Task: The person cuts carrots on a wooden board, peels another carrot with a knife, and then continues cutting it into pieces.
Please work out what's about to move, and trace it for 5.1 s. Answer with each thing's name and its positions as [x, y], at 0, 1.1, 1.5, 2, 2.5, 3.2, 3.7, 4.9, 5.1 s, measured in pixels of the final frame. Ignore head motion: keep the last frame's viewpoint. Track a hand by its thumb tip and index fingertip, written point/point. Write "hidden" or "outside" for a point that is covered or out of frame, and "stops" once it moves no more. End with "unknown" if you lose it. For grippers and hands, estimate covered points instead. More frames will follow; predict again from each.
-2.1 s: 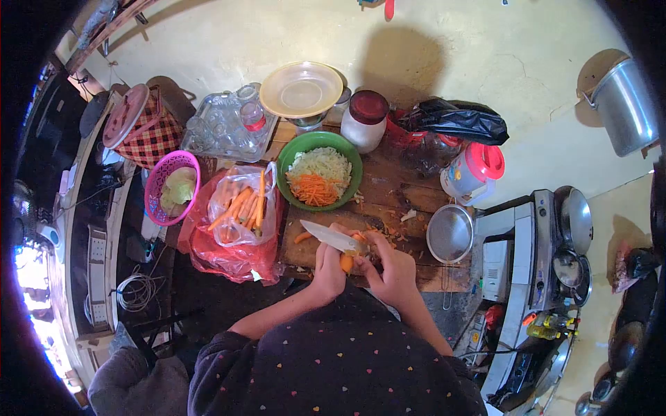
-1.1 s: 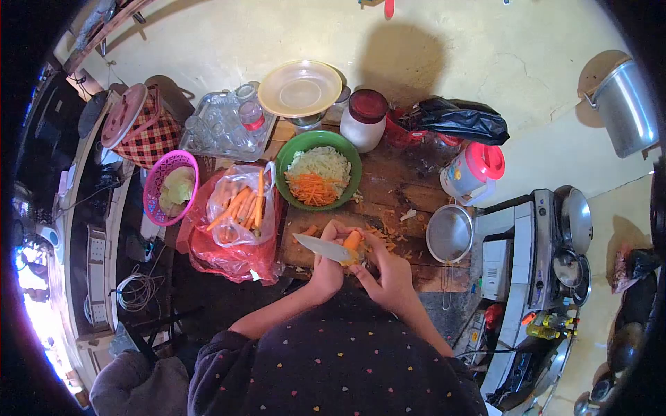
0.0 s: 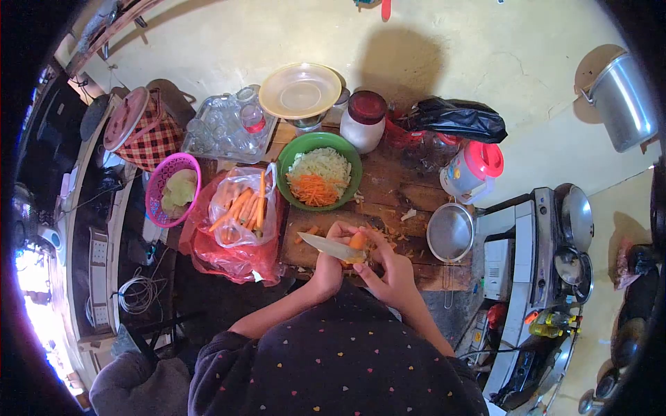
kitchen knife: [333, 248] [357, 217] [339, 241] [339, 234] [349, 229] [341, 239] [363, 219] [334, 250] [328, 259]
thick carrot piece: [355, 245] [352, 252] [354, 244] [351, 259] [356, 241] [356, 242] [356, 247] stops
left hand: [345, 236]/[356, 234] [344, 240]/[360, 231] [343, 235]/[358, 229] [342, 250]/[354, 234] [346, 235]/[365, 230] [343, 230]/[361, 231] [347, 236]/[365, 230] [340, 241]/[353, 234] [342, 244]/[354, 238]
right hand: [357, 266]/[368, 229] [371, 248]/[381, 229] [361, 263]/[372, 228] [360, 260]/[369, 237] [368, 253]/[379, 225] [366, 260]/[375, 229] [374, 247]/[384, 222] [357, 270]/[368, 240] [353, 275]/[367, 238]

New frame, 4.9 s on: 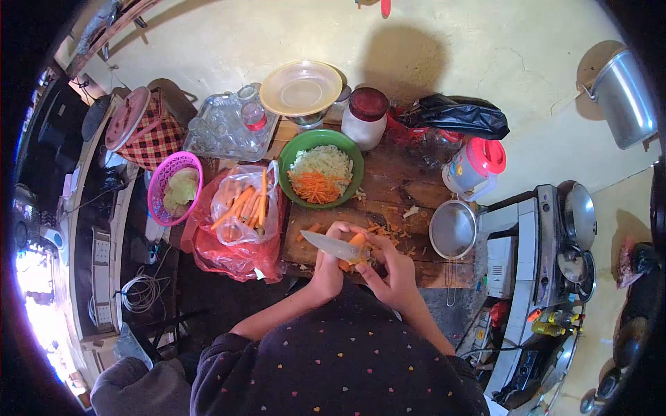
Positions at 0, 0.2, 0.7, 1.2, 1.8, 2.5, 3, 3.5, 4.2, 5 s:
kitchen knife: [335, 246] [329, 256] [331, 242] [338, 232] [341, 235] [332, 246] [333, 248] [331, 247] [330, 245] [331, 236]

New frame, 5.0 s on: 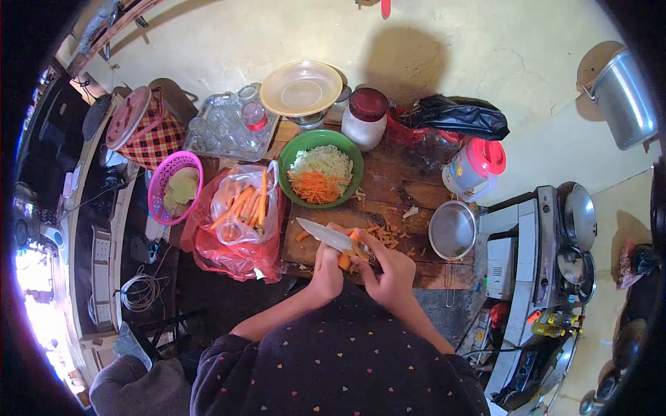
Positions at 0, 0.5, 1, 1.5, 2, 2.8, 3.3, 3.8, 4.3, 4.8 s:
kitchen knife: [330, 236] [339, 223] [392, 221] [391, 232] [332, 251] [387, 231] [387, 226] [383, 235] [378, 240] [380, 259]
thick carrot piece: [349, 252] [352, 257] [355, 248] [312, 227] [303, 233] [328, 235] [325, 231] [317, 232] [310, 238] [327, 233]
left hand: [340, 242]/[353, 237] [340, 252]/[352, 234] [361, 253]/[352, 229] [311, 229]/[310, 222] [303, 232]/[297, 229] [329, 237]/[323, 228] [326, 232]/[321, 226] [318, 234]/[314, 226] [311, 240]/[305, 231] [328, 239]/[323, 230]
right hand: [357, 260]/[363, 231] [361, 251]/[367, 230] [394, 232]/[412, 213] [392, 244]/[399, 236] [349, 272]/[353, 261] [388, 255]/[396, 243] [386, 255]/[396, 236] [383, 256]/[393, 247] [376, 260]/[387, 252] [372, 275]/[380, 268]

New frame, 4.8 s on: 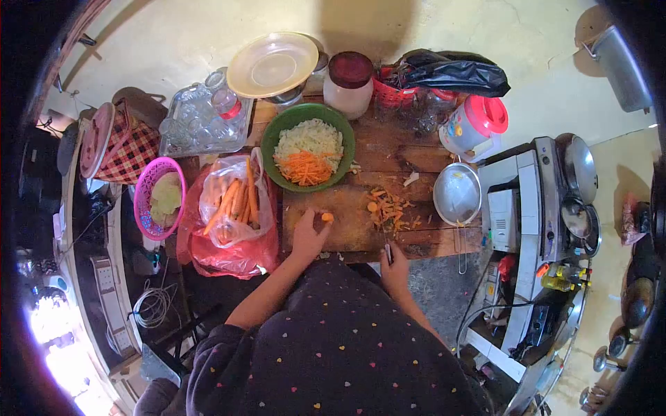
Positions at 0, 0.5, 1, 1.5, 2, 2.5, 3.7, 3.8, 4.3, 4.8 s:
kitchen knife: [386, 235] [397, 233] [372, 227] [395, 212] [346, 229] [342, 234] [340, 236] [339, 234] stops
left hand: [328, 223]/[321, 215] [335, 223]/[329, 214] [330, 217]/[326, 215] [344, 220]/[337, 208] [328, 219]/[322, 214] [327, 217]/[325, 217] stops
right hand: [380, 253]/[387, 244] [394, 250]/[398, 250] [369, 242]/[372, 245] [397, 237]/[395, 239] [354, 248]/[356, 254] [349, 251]/[352, 257] [345, 250]/[351, 255] [342, 248]/[350, 249] [345, 249]/[352, 251] [347, 252]/[352, 255]

